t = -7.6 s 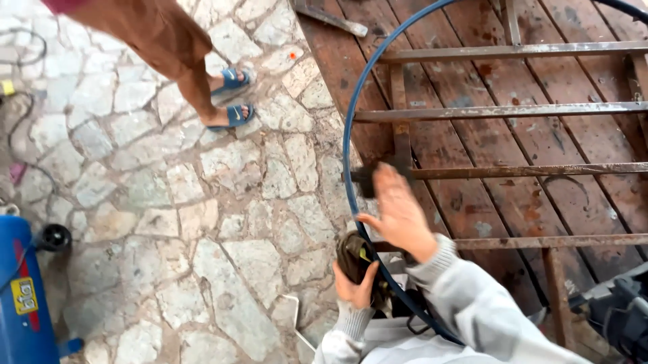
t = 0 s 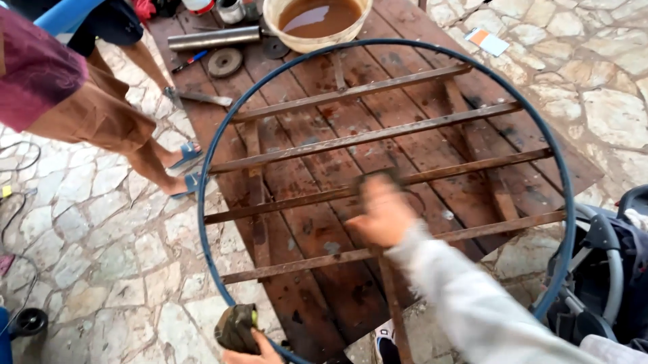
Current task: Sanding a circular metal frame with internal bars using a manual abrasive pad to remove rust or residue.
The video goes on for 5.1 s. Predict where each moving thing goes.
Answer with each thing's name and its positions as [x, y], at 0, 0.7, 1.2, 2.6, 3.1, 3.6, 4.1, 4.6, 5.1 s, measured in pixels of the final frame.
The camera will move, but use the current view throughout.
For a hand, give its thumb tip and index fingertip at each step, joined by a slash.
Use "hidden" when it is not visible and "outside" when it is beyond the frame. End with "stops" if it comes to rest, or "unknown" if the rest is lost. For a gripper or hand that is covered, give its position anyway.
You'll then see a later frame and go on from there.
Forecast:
dark abrasive sanding pad: [378, 184] [412, 190] [353, 197] [282, 200] [289, 212] [284, 209] [314, 215] [272, 226] [322, 210]
olive rag with yellow trim: hidden [251, 336] [253, 335] outside [132, 339] [144, 313] [149, 285] [161, 282] [164, 283]
right hand: [354, 222]/[365, 191] [347, 215]/[372, 189] [278, 226]/[307, 193] [217, 247]/[242, 204] [224, 249]/[252, 210] [211, 242]/[245, 203] [231, 248]/[261, 209] [206, 259]/[234, 215] [239, 237]/[274, 201]

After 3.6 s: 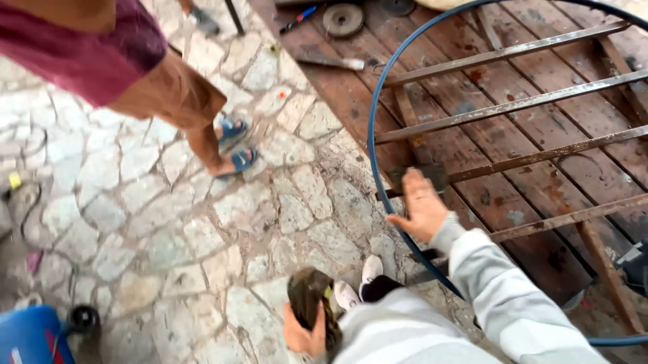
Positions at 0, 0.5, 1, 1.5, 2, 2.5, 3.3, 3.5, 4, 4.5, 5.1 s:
dark abrasive sanding pad: [418, 180] [458, 183] [410, 198] [469, 178] [457, 190] [474, 174] [539, 33] outside outside stops
olive rag with yellow trim: [311, 296] [319, 266] [331, 263] [334, 264] [338, 262] [342, 257] [334, 202] [318, 175] [346, 116] [431, 187] [434, 187]
left hand: [320, 302]/[300, 301] [328, 272]/[307, 270] [339, 268]/[317, 264] [343, 270]/[321, 263] [348, 269]/[327, 261] [351, 266]/[330, 258] [341, 210]/[316, 198] [324, 186]/[301, 174] [339, 150]/[328, 114] [370, 148]/[386, 125] [419, 227]/[447, 230]
right hand: [392, 217]/[409, 174] [415, 221]/[432, 179] [392, 234]/[403, 187] [429, 209]/[449, 169] [431, 220]/[450, 177] [447, 192]/[463, 163] [544, 15]/[556, 17] outside [385, 99]/[389, 86] [452, 193]/[489, 195] [445, 164]/[490, 174]

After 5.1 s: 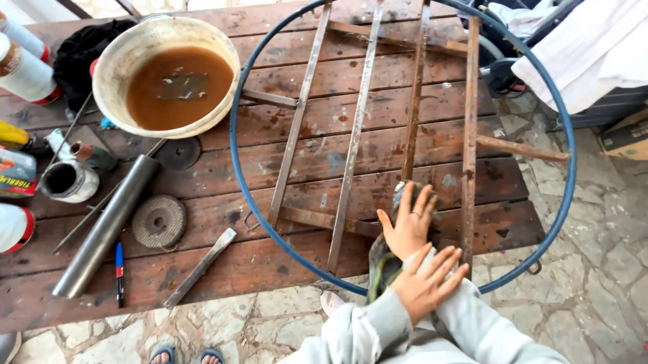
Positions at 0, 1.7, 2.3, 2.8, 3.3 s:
olive rag with yellow trim: [399, 235] [409, 119] [409, 86] [408, 64] [414, 98]
left hand: [446, 285]/[464, 265] [370, 254]/[322, 233] [320, 267]/[318, 257] [320, 269]/[317, 259] [368, 254]/[324, 235]
right hand: [380, 211]/[411, 183] [399, 83]/[412, 61] unknown

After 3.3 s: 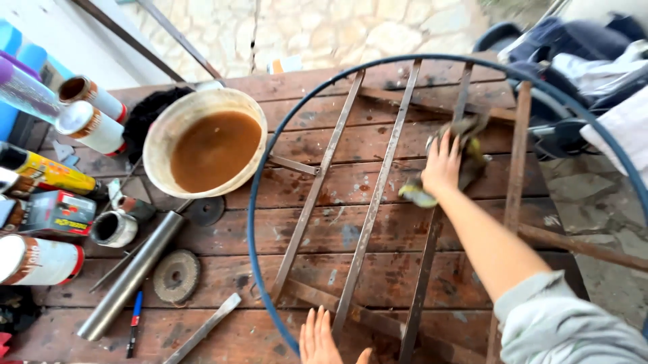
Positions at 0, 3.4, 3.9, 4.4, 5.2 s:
dark abrasive sanding pad: hidden [199, 134] [233, 142] [374, 228] [394, 356]
olive rag with yellow trim: [448, 164] hidden hidden outside outside
right hand: [428, 169]/[436, 136] [213, 116]/[215, 117] [261, 127]/[262, 131] [404, 225]/[417, 217] outside/[391, 328]

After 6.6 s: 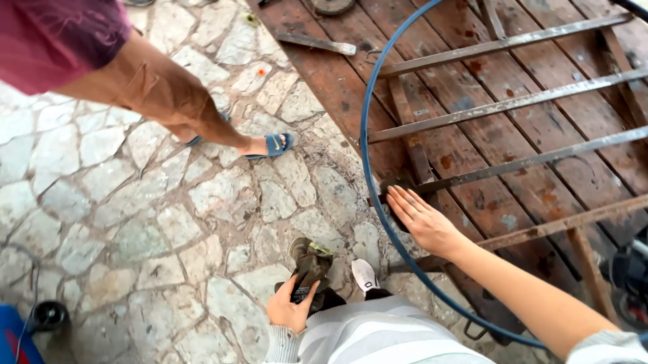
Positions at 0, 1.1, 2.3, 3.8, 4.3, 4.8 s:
dark abrasive sanding pad: [397, 200] [395, 199] [402, 188] [399, 184] [404, 194] [391, 198]
olive rag with yellow trim: [310, 269] [399, 254] stops
left hand: [316, 284]/[301, 274] [394, 235]/[379, 240] [392, 234]/[379, 238] [394, 235]/[389, 240] [395, 236]/[394, 244] [394, 236]/[383, 238]
right hand: [409, 219]/[388, 198] [399, 223]/[382, 202] [407, 209]/[389, 190] [406, 199]/[389, 184] [418, 223]/[399, 203] [395, 214]/[375, 195]

